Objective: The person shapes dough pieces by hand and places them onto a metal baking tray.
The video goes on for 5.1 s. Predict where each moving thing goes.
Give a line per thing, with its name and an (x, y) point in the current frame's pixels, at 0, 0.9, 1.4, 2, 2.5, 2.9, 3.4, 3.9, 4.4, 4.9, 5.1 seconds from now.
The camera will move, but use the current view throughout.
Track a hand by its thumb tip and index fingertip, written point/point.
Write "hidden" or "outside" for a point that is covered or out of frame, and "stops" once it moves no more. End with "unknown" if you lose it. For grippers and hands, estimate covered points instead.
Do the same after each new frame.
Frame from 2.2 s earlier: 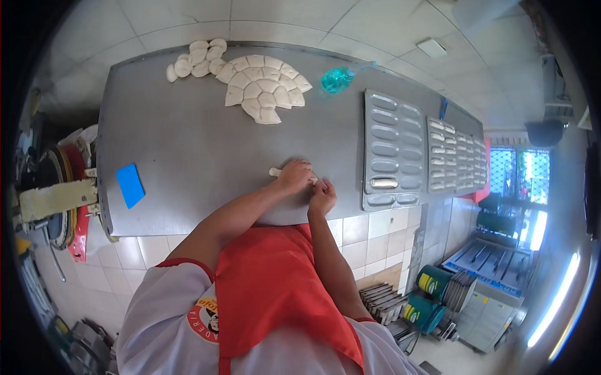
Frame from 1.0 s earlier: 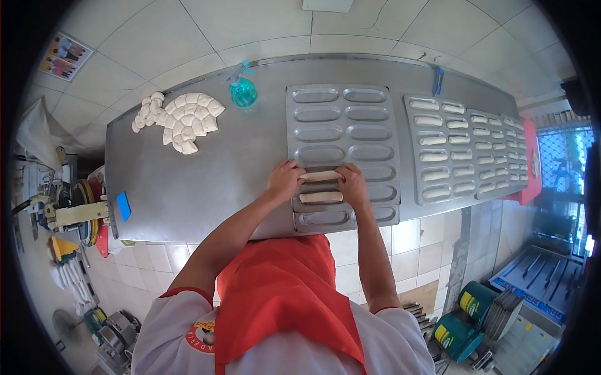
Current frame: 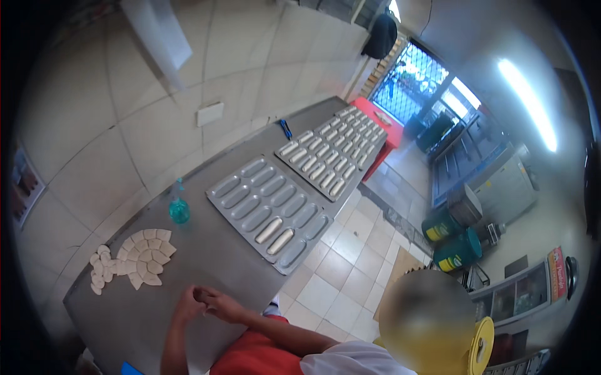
pale dough piece: (201, 298) (190, 311) (207, 308) (210, 305) (212, 308) (211, 306) (210, 309) (215, 320) (208, 309) (195, 295) (188, 285)
left hand: (204, 303)/(200, 292) (199, 311)/(192, 303) (225, 324)/(215, 312) (209, 295)/(204, 291) (213, 306)/(206, 298) (215, 306)/(206, 299) (218, 307)/(208, 301) (220, 329)/(205, 320) (236, 321)/(210, 306) (217, 277)/(188, 262) (199, 263)/(174, 251)
right hand: (206, 313)/(195, 299) (189, 303)/(196, 302) (227, 317)/(217, 311) (212, 293)/(205, 282) (218, 298)/(208, 291) (221, 300)/(213, 292) (220, 304)/(213, 295) (227, 319)/(216, 310) (213, 304)/(202, 290) (197, 280)/(185, 264) (189, 267)/(178, 250)

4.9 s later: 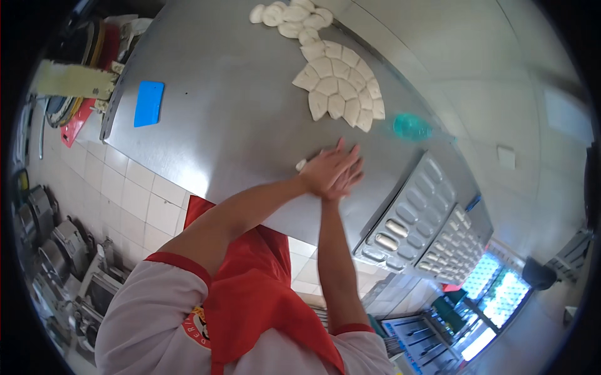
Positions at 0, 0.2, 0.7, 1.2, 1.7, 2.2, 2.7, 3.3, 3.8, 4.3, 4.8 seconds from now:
pale dough piece: (322, 178) (326, 160) (303, 198) (311, 191) (306, 194) (306, 193) (305, 193) (403, 210) (396, 207) (407, 209) (407, 209)
pale dough piece: (364, 120) (364, 120) (364, 120) (364, 120) (364, 120) (364, 120) (364, 120) (364, 120) (364, 120) (376, 141) (358, 217)
left hand: (348, 194)/(356, 154) (358, 169)/(363, 129) (309, 223)/(318, 190) (321, 204)/(328, 181) (284, 179)/(287, 172) (314, 211)/(324, 202) (283, 186)/(295, 179) (390, 206)/(394, 200) (383, 198)/(391, 186) (367, 138)/(372, 129) (364, 201)/(349, 195)
right hand: (327, 156)/(345, 141) (337, 139)/(354, 122) (300, 176)/(318, 160) (301, 185)/(320, 171) (289, 183)/(294, 174) (325, 214)/(337, 213) (316, 206)/(323, 196) (409, 219)/(413, 214) (401, 219)/(406, 212) (395, 216)/(404, 206) (358, 215)/(356, 202)

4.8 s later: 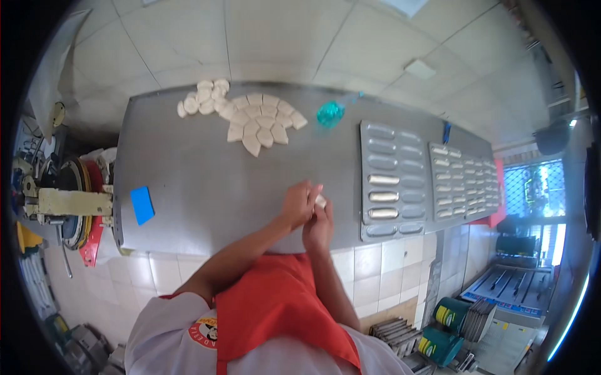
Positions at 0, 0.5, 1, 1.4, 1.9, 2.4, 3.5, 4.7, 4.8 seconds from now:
pale dough piece: (319, 201) (276, 204) (270, 209) (263, 208) (267, 211) (264, 210) (276, 219) (278, 200) (278, 197)
left hand: (320, 188)/(310, 192) (279, 207)/(281, 194) (268, 241)/(274, 219) (256, 195)/(252, 189) (261, 210)/(258, 199) (262, 214)/(254, 208) (275, 225)/(272, 208) (295, 202)/(292, 181) (295, 190)/(291, 170)
right hand: (324, 201)/(318, 193) (275, 211)/(285, 204) (275, 232)/(272, 219) (260, 198)/(263, 193) (268, 210)/(265, 197) (267, 216)/(265, 203) (288, 221)/(284, 206) (273, 191)/(278, 171) (274, 184)/(279, 164)

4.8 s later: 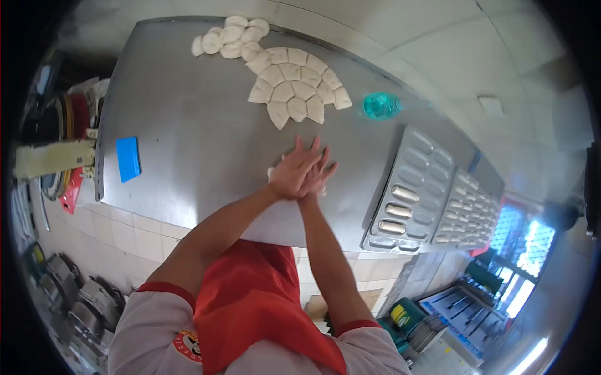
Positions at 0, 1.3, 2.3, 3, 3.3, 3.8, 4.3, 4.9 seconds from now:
pale dough piece: (297, 183) (294, 194) (301, 183) (294, 187) (369, 188) (409, 176) stops
pale dough piece: (342, 98) (342, 98) (342, 98) (342, 98) (342, 98) (342, 98) (342, 98) (351, 211)
left hand: (317, 180)/(321, 156) (305, 204)/(313, 194) (304, 194)/(303, 165) (270, 180)/(276, 170) (346, 180)/(349, 175) (389, 171)/(389, 165) (357, 127)/(357, 120) (352, 202)/(349, 196)
right hand: (293, 159)/(306, 139) (315, 206)/(333, 197) (300, 190)/(316, 173) (311, 197)/(315, 187) (379, 195)/(383, 188) (414, 183)/(416, 177) (419, 197)/(424, 190) (346, 212)/(353, 200)

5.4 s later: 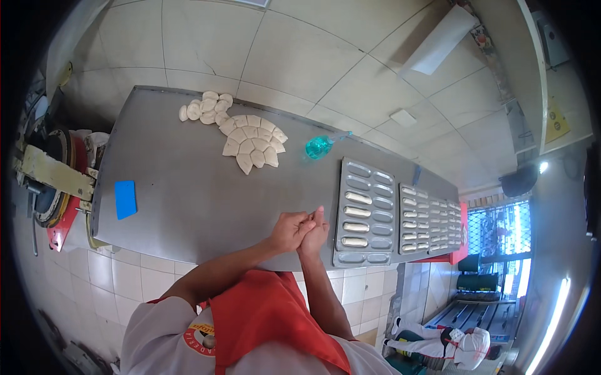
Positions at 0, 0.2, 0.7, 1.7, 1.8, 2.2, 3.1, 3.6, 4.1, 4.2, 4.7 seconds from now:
pale dough piece: (309, 222) (281, 221) (271, 232) (272, 232) (275, 237) (277, 234) (265, 244) (279, 215) (277, 219) (279, 215) (283, 212)
left hand: (309, 218)/(301, 223) (276, 216)/(273, 214) (264, 246)/(269, 236) (272, 235)/(268, 227) (272, 237)/(268, 229) (273, 240)/(270, 231) (263, 253)/(262, 234) (284, 248)/(275, 218) (295, 220)/(286, 195) (295, 212)/(285, 187) (295, 204)/(283, 181)
right hand: (310, 212)/(302, 216) (280, 225)/(284, 224) (271, 248)/(270, 233) (274, 237)/(278, 227) (274, 240)/(278, 229) (275, 239)/(279, 229) (270, 251)/(274, 238) (273, 197)/(280, 184) (264, 228)/(271, 212) (266, 220)/(274, 205) (274, 206)/(280, 187)

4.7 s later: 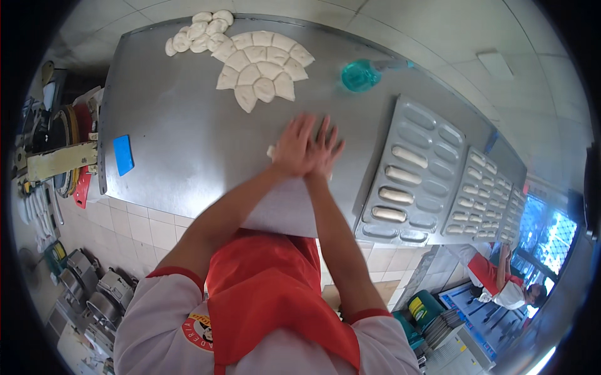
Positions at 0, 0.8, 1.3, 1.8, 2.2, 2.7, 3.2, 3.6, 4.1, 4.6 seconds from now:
pale dough piece: (300, 163) (295, 183) (412, 143) (417, 133) stops
pale dough piece: (285, 87) (285, 87) (285, 87) (285, 87) (283, 84) (304, 184) (290, 203) (278, 184) (278, 178) (281, 174)
left hand: (320, 152)/(307, 118) (275, 174)/(279, 168) (380, 138)/(383, 130) (390, 134)/(393, 122) (287, 107)/(286, 93) (314, 169)/(314, 160) (300, 197)/(296, 196) (265, 189)/(274, 174) (283, 161)/(284, 147) (280, 163)/(281, 149)
right hand: (297, 146)/(307, 123) (313, 192)/(318, 181) (414, 154)/(417, 146) (418, 144)/(420, 138) (410, 164)/(418, 154) (311, 183)/(319, 164) (319, 175)/(309, 175) (280, 197)/(282, 180) (291, 164)/(287, 158) (289, 164)/(288, 150)

